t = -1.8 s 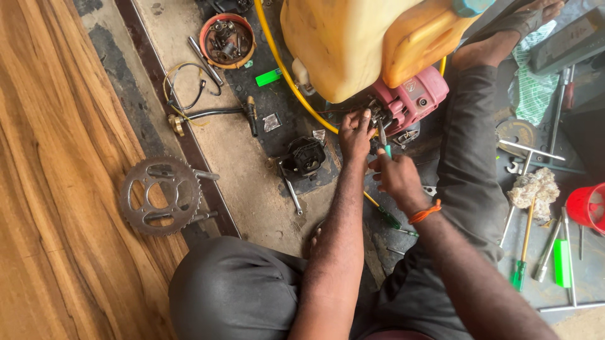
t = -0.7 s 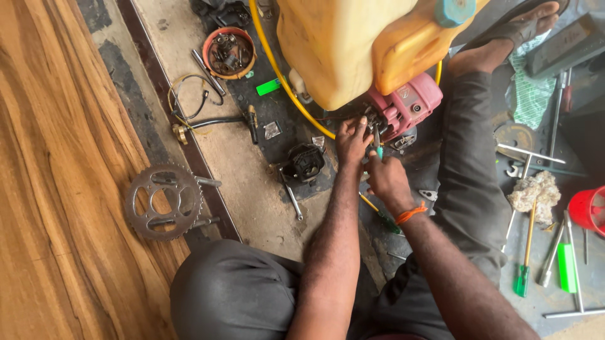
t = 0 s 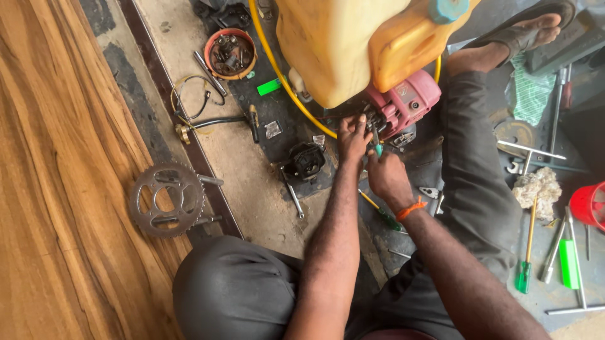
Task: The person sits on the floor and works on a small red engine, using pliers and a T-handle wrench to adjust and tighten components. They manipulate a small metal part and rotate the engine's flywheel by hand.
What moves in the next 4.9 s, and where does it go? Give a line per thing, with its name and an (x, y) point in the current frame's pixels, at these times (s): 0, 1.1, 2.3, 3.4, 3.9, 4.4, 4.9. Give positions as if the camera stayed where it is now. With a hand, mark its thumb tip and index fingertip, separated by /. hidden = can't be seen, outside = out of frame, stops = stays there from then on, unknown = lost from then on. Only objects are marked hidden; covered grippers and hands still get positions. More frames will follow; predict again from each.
green-handled pliers: (377, 146) (393, 202) (400, 197) (413, 203) stops
small dark metal pump part: (307, 159) (307, 159) (307, 159) (307, 159) (307, 159) (306, 159) (335, 141)
left hand: (361, 119)/(359, 118) (360, 133)/(361, 133) (363, 128)/(366, 142) (356, 125)/(362, 134) (331, 137)/(330, 141) (326, 179)/(306, 147) (324, 116)/(336, 128)
right hand: (369, 153)/(371, 164) (389, 215)/(392, 216) (398, 208)/(405, 211) (361, 128)/(406, 89) (366, 127)/(408, 82) (445, 151)/(458, 140) (436, 152)/(449, 136)

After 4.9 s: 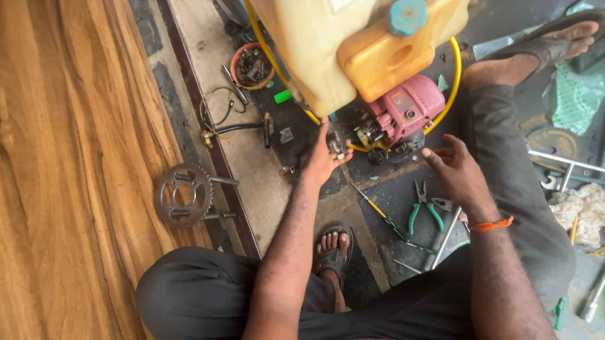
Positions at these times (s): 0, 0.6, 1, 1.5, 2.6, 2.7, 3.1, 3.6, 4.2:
small dark metal pump part: (336, 144) (348, 136) (349, 138) (354, 139) (363, 139) (364, 136) (368, 138) stops
left hand: (322, 121)/(339, 131) (333, 117)/(359, 126) (333, 117)/(360, 126) (338, 118)/(361, 130) (350, 115)/(360, 127) (351, 118)/(361, 128) (357, 127)/(365, 132) (358, 125)/(364, 128) (360, 125)/(364, 127)
right hand: (425, 154)/(448, 137) (428, 151)/(453, 132) (430, 151)/(455, 132) (430, 155)/(454, 136) (388, 147)/(381, 146) (385, 144)/(380, 146) (383, 140)/(381, 143) (379, 139)/(377, 141) (387, 138)/(385, 146)

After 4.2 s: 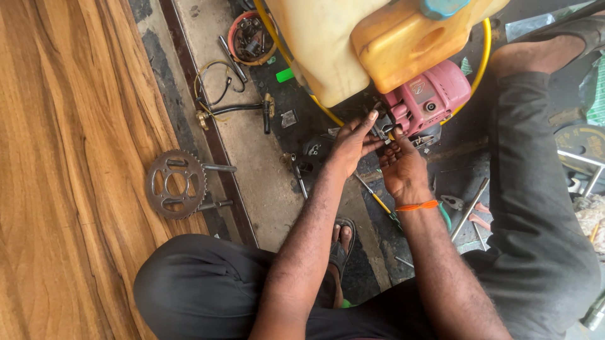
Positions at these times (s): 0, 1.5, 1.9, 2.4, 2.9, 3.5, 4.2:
left hand: (372, 116)/(376, 118) (309, 146)/(303, 145) (326, 154)/(320, 147) (324, 149)/(324, 143) (324, 142)/(323, 144) (329, 150)/(326, 144) (337, 146)/(341, 148)
right hand: (400, 131)/(399, 140) (542, 211)/(579, 224) (523, 212)/(588, 202) (527, 213)/(589, 211) (541, 209)/(596, 206) (534, 207)/(595, 206) (390, 184)/(393, 169)

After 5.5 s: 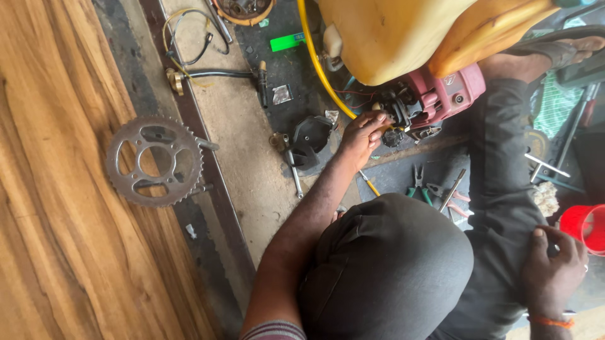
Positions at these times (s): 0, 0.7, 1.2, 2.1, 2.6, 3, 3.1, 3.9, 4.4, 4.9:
left hand: (380, 117)/(382, 115) (382, 117)/(383, 119) (383, 115)/(382, 120) (308, 140)/(308, 135) (348, 130)/(348, 126) (379, 119)/(377, 117) (381, 118)/(379, 116) (380, 116)/(377, 119) (381, 118)/(377, 116) (378, 115)/(375, 115)

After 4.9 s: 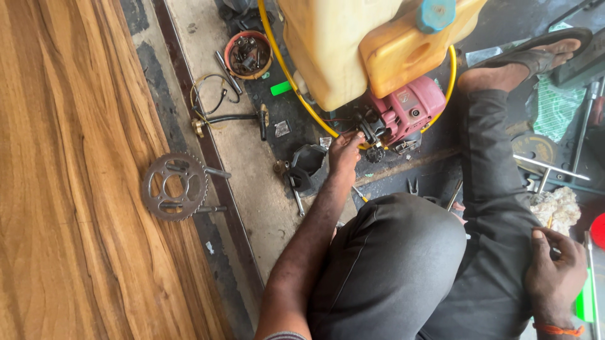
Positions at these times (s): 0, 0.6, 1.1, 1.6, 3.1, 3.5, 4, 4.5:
left hand: (360, 135)/(360, 135) (362, 136)/(362, 140) (360, 135)/(361, 137) (365, 135)/(363, 134) (322, 153)/(319, 152) (338, 172)/(328, 164) (376, 165)/(369, 161) (358, 140)/(354, 140)
right hand: (538, 241)/(540, 240) (536, 240)/(539, 238) (535, 240)/(537, 239) (564, 228)/(579, 226) (496, 218)/(528, 209) (503, 216)/(535, 209) (499, 216)/(531, 210) (500, 216)/(525, 208)

